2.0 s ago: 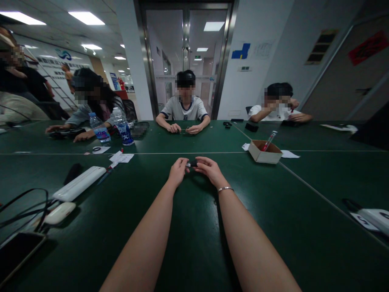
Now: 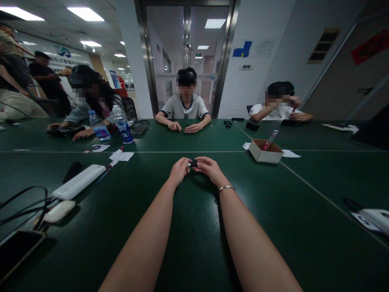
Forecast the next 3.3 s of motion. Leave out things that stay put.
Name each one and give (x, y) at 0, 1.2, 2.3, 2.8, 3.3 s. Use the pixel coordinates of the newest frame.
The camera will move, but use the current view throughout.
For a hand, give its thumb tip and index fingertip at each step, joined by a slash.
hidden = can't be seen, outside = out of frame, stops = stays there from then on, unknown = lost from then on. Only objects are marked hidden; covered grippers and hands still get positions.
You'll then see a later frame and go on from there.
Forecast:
right hand: (196, 164)/(196, 160) (197, 164)/(196, 159) (196, 164)/(196, 159) (195, 165)/(196, 160) (192, 172)/(192, 168)

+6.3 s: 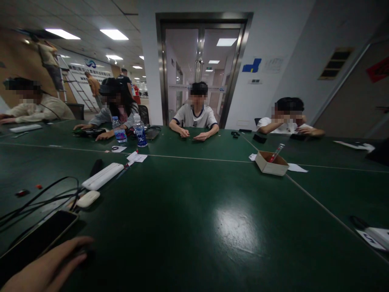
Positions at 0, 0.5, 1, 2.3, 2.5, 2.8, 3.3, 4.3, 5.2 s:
small black gadget with a silver metal end: hidden (191, 174) (196, 168) (201, 167) stops

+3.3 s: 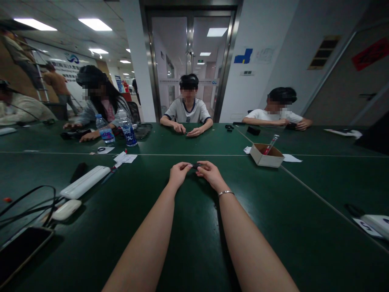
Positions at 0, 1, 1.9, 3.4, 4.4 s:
left hand: (191, 166)/(192, 165) (188, 161)/(186, 174) (190, 169)/(192, 162) (190, 167)/(189, 161) (188, 164)/(192, 164)

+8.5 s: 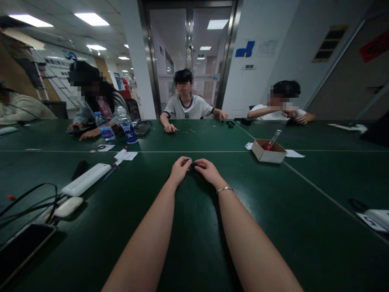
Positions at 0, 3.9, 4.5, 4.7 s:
left hand: (191, 161)/(191, 160) (205, 198)/(209, 184) (191, 163)/(193, 159) (189, 161)/(189, 159)

